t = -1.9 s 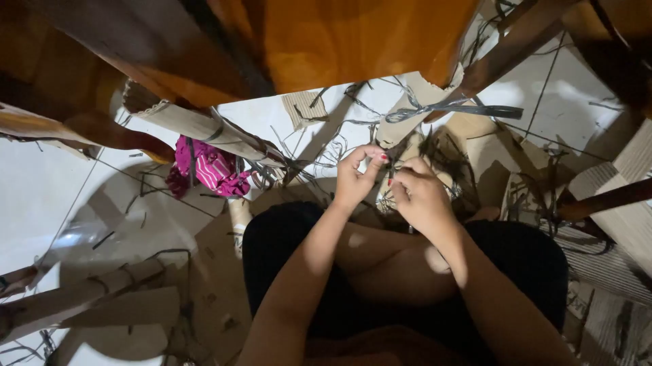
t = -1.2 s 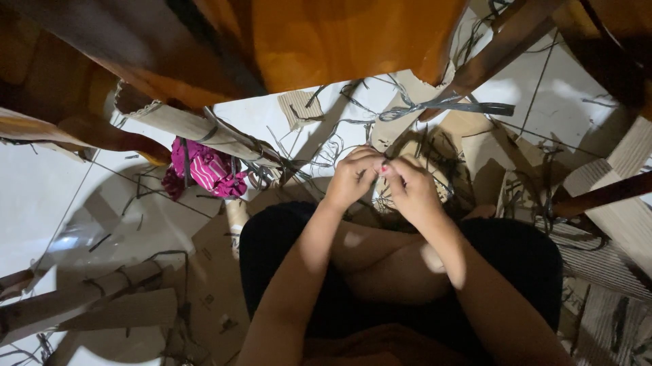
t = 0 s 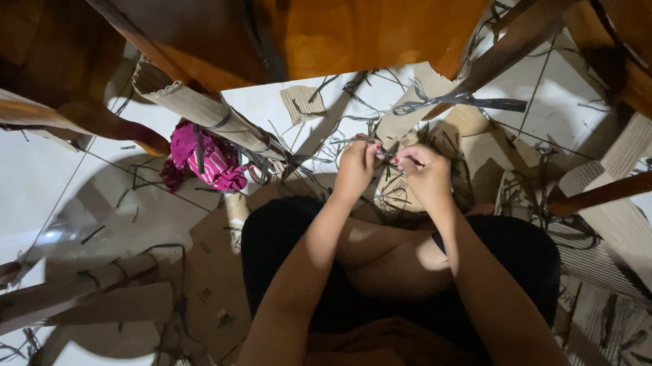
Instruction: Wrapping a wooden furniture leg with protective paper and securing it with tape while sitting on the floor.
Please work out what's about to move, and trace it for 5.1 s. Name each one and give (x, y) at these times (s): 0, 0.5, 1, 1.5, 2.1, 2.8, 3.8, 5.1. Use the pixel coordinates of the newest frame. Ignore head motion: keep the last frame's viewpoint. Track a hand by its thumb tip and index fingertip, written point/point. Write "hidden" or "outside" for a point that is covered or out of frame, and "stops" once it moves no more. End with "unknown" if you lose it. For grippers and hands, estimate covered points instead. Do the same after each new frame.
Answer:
dark plastic raffia string: (388, 159) (380, 153) (373, 160) (381, 161) (381, 144) (391, 148) (392, 149) (388, 158)
left hand: (377, 145)/(374, 152) (379, 144)/(376, 144) (367, 154)/(361, 150) (371, 153)/(373, 150) (349, 149)/(350, 143) (379, 154)/(377, 148) (383, 145)/(382, 143) (392, 144)/(385, 141)
right hand: (400, 159)/(398, 153) (385, 154)/(382, 157) (388, 163)/(383, 162) (388, 159)/(384, 156) (406, 140)/(404, 140) (408, 139)/(404, 135) (410, 140)/(406, 137) (388, 168)/(387, 162)

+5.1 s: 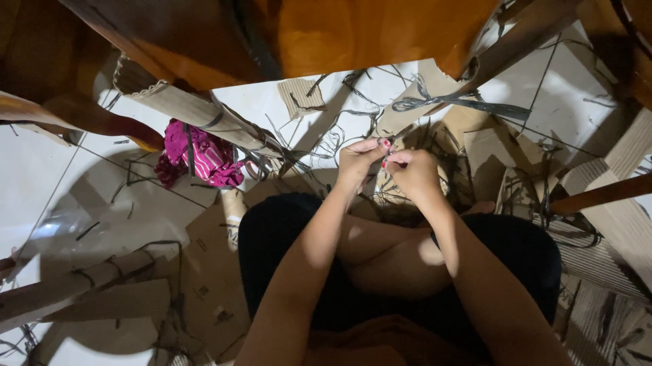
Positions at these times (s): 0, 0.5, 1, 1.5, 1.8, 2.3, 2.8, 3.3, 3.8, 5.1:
dark plastic raffia string: (387, 155) (390, 146) (388, 141) (390, 143) (394, 144) (392, 143) (389, 145) (391, 146) (386, 147) (385, 147)
left hand: (391, 140)/(384, 137) (391, 142)/(385, 137) (395, 148)/(387, 137) (393, 144)/(388, 137) (394, 146)/(389, 138) (393, 147)/(388, 140) (382, 139)/(381, 138) (383, 143)/(383, 145) (391, 145)/(386, 139) (377, 146)/(371, 140)
right hand: (387, 165)/(386, 158) (384, 167)/(397, 132) (395, 154)/(390, 149) (399, 152)/(393, 134) (391, 147)/(390, 134) (394, 146)/(392, 137) (392, 148)/(388, 141) (386, 147)/(387, 140) (391, 141)/(393, 140) (390, 143)/(395, 134)

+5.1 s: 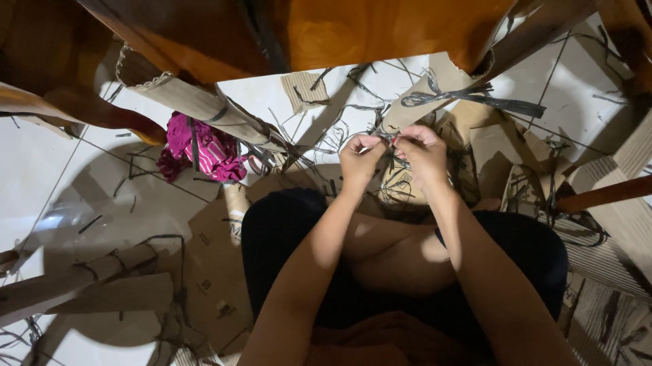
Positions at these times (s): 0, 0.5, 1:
left hand: (382, 143)/(376, 136) (389, 148)/(390, 136) (389, 142)/(389, 143)

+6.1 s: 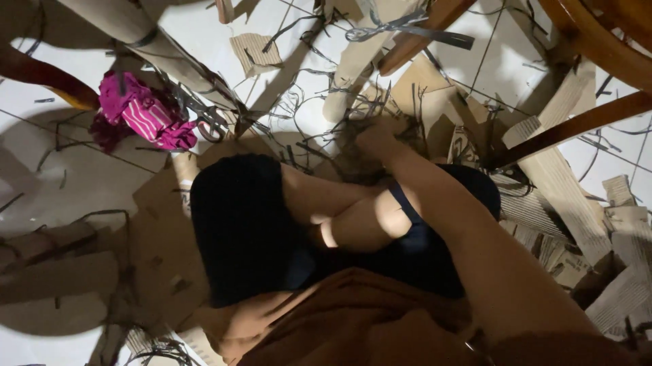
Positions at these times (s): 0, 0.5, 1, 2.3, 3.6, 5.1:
dark plastic raffia string: hidden (401, 111) (442, 79) (379, 79) (391, 87) (364, 71)
right hand: (363, 147)/(367, 150) (403, 101)/(395, 96) (450, 79)/(441, 87) (397, 70)/(391, 70) (384, 104)/(380, 99) (377, 84)/(368, 86)

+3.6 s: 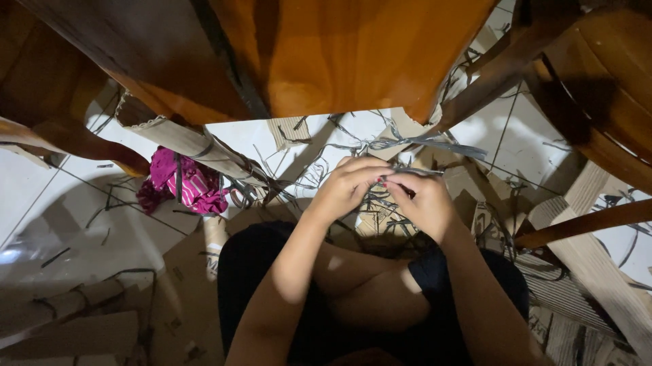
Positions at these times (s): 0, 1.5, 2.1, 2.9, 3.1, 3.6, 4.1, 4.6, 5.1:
dark plastic raffia string: (397, 173) (373, 159) (375, 173) (370, 161) (363, 162) (389, 176) (385, 178) (379, 165) (367, 155)
left hand: (380, 177)/(392, 172) (371, 157)/(372, 149) (373, 167)/(374, 165) (331, 154)/(331, 162) (350, 164)/(349, 157) (383, 167)/(383, 162) (386, 172)/(392, 168) (382, 166)/(381, 168) (370, 166)/(363, 146)
right hand: (391, 186)/(388, 181) (384, 170)/(376, 171) (382, 172)/(378, 172) (401, 155)/(400, 153) (405, 158)/(403, 154) (395, 181)/(397, 175) (388, 184)/(385, 179) (389, 172)/(384, 171) (382, 170)/(371, 165)

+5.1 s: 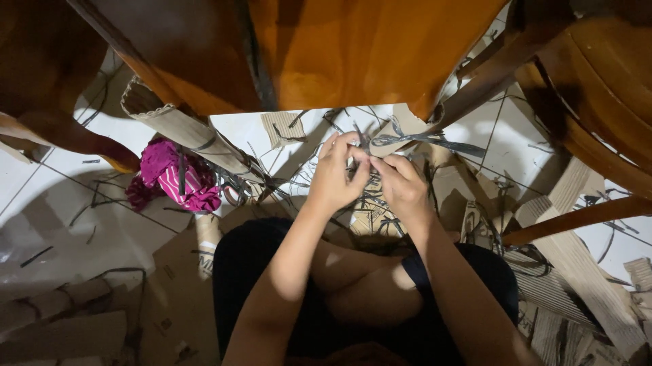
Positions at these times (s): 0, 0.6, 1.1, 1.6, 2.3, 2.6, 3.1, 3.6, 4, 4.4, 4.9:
dark plastic raffia string: (366, 150) (368, 158) (370, 164) (367, 163) hidden hidden hidden hidden hidden hidden hidden
left hand: (369, 161)/(362, 141) (364, 163)/(358, 145) (368, 161)/(354, 142) (359, 163)/(340, 150) (354, 218)/(353, 205) (362, 235)/(361, 223) (363, 242)/(365, 236) (372, 243)/(375, 236) (377, 266)/(374, 252) (408, 289)/(406, 266) (425, 289)/(438, 271)
right hand: (381, 165)/(370, 160) (377, 162)/(372, 161) (374, 164)/(372, 163) (384, 162)/(380, 163) (421, 179)/(419, 170) (425, 197)/(422, 188) (426, 228)/(425, 223) (499, 272)/(497, 269) (519, 273)/(516, 269) (539, 296)/(538, 294) (608, 365)/(614, 358)

